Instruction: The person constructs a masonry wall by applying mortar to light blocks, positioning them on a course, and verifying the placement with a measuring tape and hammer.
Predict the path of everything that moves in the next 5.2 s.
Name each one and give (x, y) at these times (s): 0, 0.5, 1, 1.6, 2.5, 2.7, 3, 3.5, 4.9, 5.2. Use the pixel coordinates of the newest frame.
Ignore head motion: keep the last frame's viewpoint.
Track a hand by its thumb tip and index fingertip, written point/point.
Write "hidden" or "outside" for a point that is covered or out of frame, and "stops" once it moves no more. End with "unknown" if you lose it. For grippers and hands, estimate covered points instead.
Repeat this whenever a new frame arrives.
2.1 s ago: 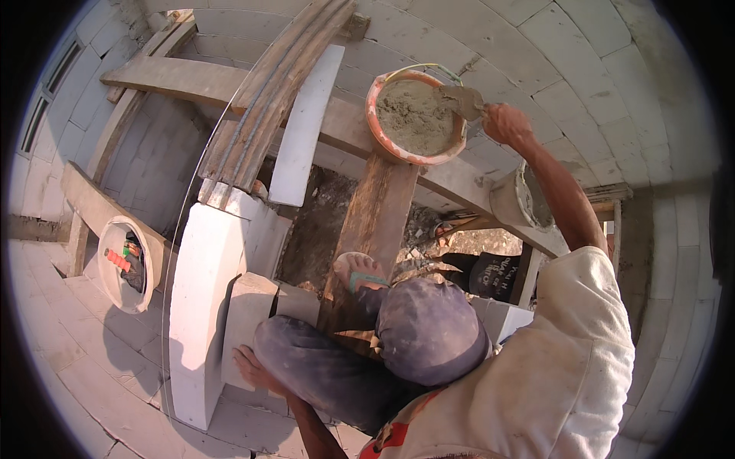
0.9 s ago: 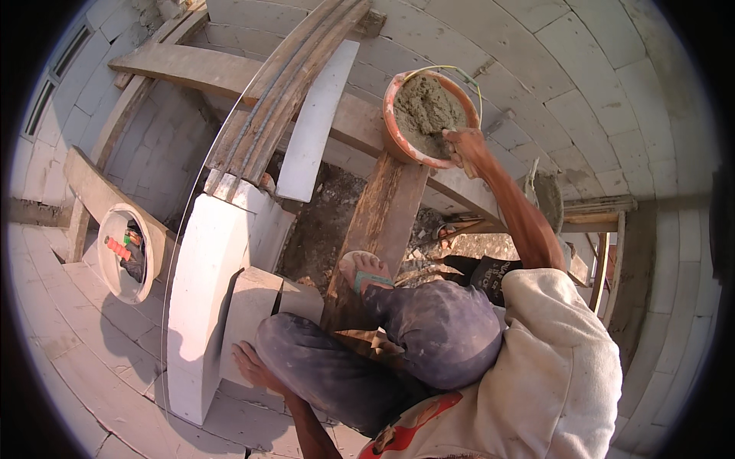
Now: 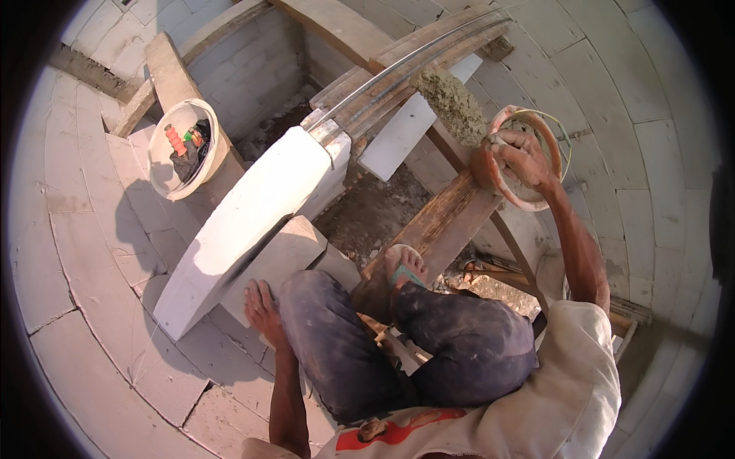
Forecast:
metal trowel with wooden handle: (465, 123) (391, 80) (403, 104) (379, 124) (360, 191) (384, 183) (433, 149) (541, 132) (538, 111) (565, 180)
right hand: (495, 146)/(497, 154) (424, 75)/(401, 64) (424, 112)/(436, 110) (403, 145)/(423, 143) (371, 218)/(375, 214) (393, 216)/(389, 218) (429, 191)/(424, 184) (531, 164)/(526, 164) (550, 139)/(551, 131) (572, 203)/(578, 202)

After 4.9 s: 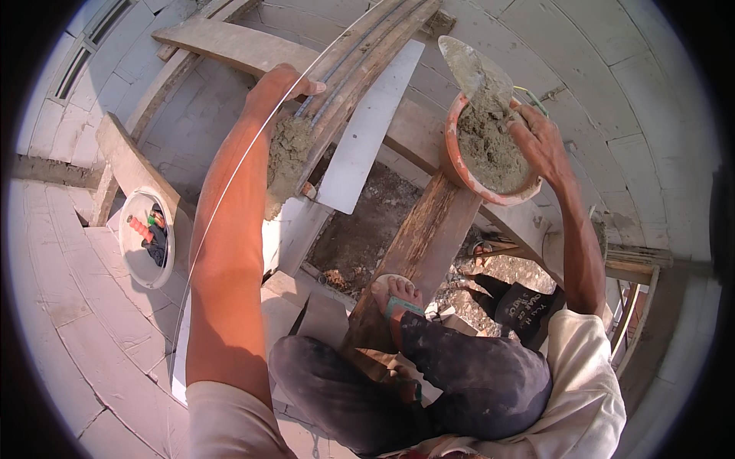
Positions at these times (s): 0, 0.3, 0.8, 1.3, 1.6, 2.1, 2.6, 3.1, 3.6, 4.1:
metal trowel with wooden handle: (488, 87) (543, 153) (505, 172) (495, 175) (500, 141) (387, 53) (354, 52) (350, 61) (319, 140) (283, 191)
left hand: (318, 89)/(290, 88) (305, 90)/(275, 91) (304, 90)/(275, 93) (306, 92)/(279, 90) (309, 91)/(284, 85) (308, 95)/(278, 84) (273, 92)/(248, 81) (295, 286)/(277, 268) (317, 293)/(305, 274) (322, 293)/(310, 275)
right hand: (511, 117)/(510, 106) (557, 178)/(563, 173) (510, 175)/(520, 185) (507, 179)/(511, 194) (519, 157)/(521, 172) (427, 74)/(429, 81) (397, 68)/(399, 70) (390, 61)/(376, 52) (345, 145)/(366, 150) (325, 208)/(335, 186)

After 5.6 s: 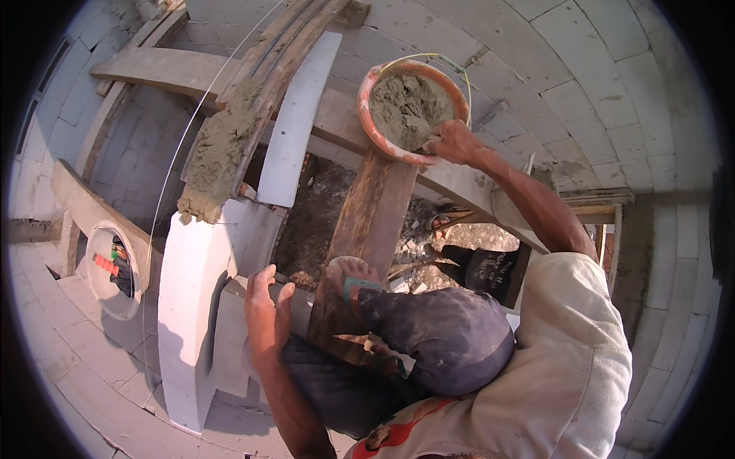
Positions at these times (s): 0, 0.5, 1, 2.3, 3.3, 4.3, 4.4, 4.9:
metal trowel with wooden handle: (423, 140) (424, 148) (415, 140) (288, 146) (293, 60) (260, 50) (247, 67) (444, 82)
right hand: (433, 147)/(437, 142) (431, 146)/(440, 155) (434, 155)/(440, 168) (305, 159)/(317, 164) (315, 72)/(326, 70) (300, 43)/(299, 42) (292, 64)/(290, 59) (459, 93)/(461, 82)

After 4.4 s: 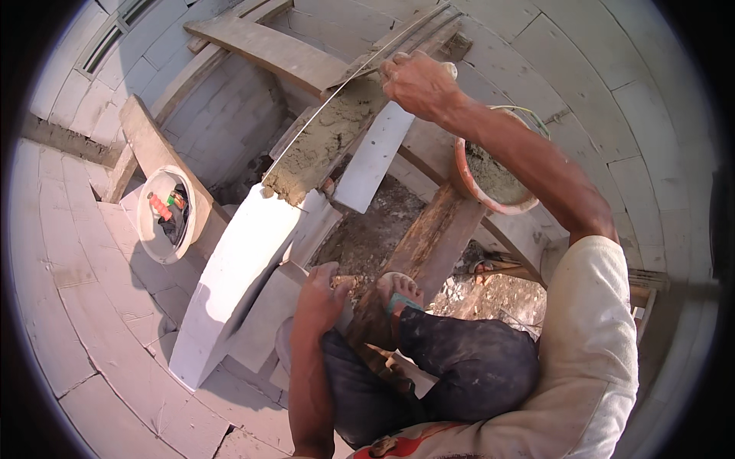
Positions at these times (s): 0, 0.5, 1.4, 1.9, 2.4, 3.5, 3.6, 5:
metal trowel with wooden handle: (364, 71) (533, 137) (518, 192) (497, 189) (501, 170) (429, 49) (413, 63) (412, 92)
left hand: (349, 284)/(337, 264) (347, 284)/(335, 265) (263, 335)/(247, 320) (277, 327)/(251, 315) stops
right hand: (407, 82)/(405, 77) (544, 150)/(547, 140) (522, 200)/(527, 209) (502, 190)/(508, 200) (508, 190)/(511, 200) (434, 61)/(434, 80) (431, 74)/(438, 91) (414, 109)/(413, 123)

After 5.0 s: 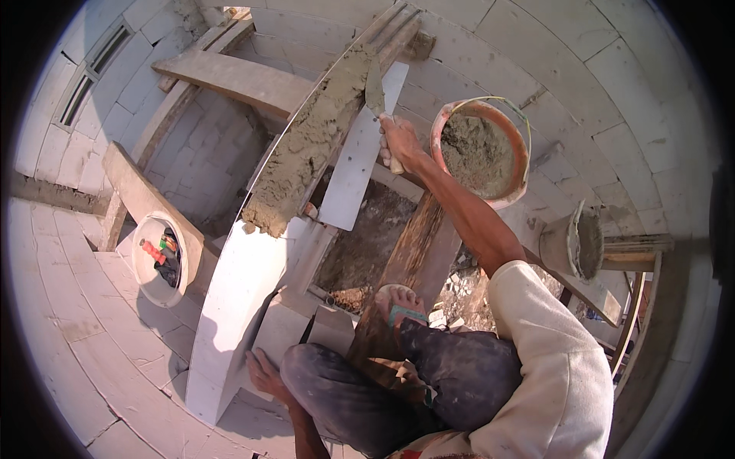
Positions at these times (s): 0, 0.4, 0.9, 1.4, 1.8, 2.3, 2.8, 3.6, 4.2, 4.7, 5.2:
metal trowel with wooden handle: (377, 101) (343, 182) (477, 158) (479, 243) (467, 208) (423, 244) (407, 192) (407, 251) (595, 249) (582, 251) (590, 233)
long narrow white lightweight block: (359, 147) (359, 147) (359, 147) (359, 147) (359, 147) (362, 139) (370, 162) (382, 243) (373, 245) stops
left hand: (286, 356)/(256, 349) (282, 355)/(255, 346) (272, 357)/(246, 347) (264, 349)/(249, 330) (278, 334)/(262, 317) (370, 201)/(334, 165) (366, 226)/(331, 197) (349, 214)/(375, 216) (330, 228)/(372, 221) (323, 233)/(374, 228) (328, 231)/(384, 231)
right hand: (382, 117)/(383, 132) (345, 211)/(353, 215) (481, 199)/(493, 193) (473, 276)/(480, 272) (455, 258)/(462, 256) (420, 288)/(429, 283) (390, 225)/(397, 220) (396, 288)/(398, 279) (593, 261)/(596, 263) (577, 253)/(580, 260) (594, 260)/(592, 268)

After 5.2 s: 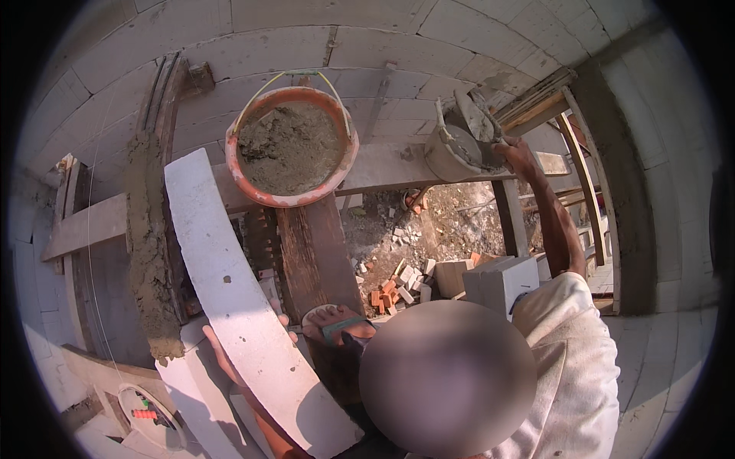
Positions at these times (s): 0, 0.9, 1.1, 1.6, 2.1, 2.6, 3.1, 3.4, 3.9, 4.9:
metal trowel with wooden handle: (482, 126) (224, 172) (277, 223) (435, 157) (326, 193) (313, 204) (338, 211) (442, 137) (485, 139) (446, 99)
long narrow white lightweight block: (245, 310) (254, 295) (251, 284) (250, 282) (244, 242) (231, 202) (227, 211) (226, 203) (247, 202) (290, 216)
left hand: (208, 320)/(251, 286) (210, 304)/(249, 272) (200, 284)/(233, 253) (207, 273)/(241, 244) (255, 264)/(240, 239) (272, 217)/(210, 226) (209, 268)/(272, 210) (201, 273)/(227, 236) (217, 268)/(232, 243) (261, 245)/(288, 224)
right hand: (504, 149)/(506, 158) (306, 193)/(283, 170) (350, 242)/(319, 219) (452, 216)/(449, 208) (328, 266)/(332, 235) (312, 306)/(329, 254) (335, 308)/(335, 258) (426, 177)/(432, 175) (493, 151)/(495, 151) (484, 119)/(470, 126)

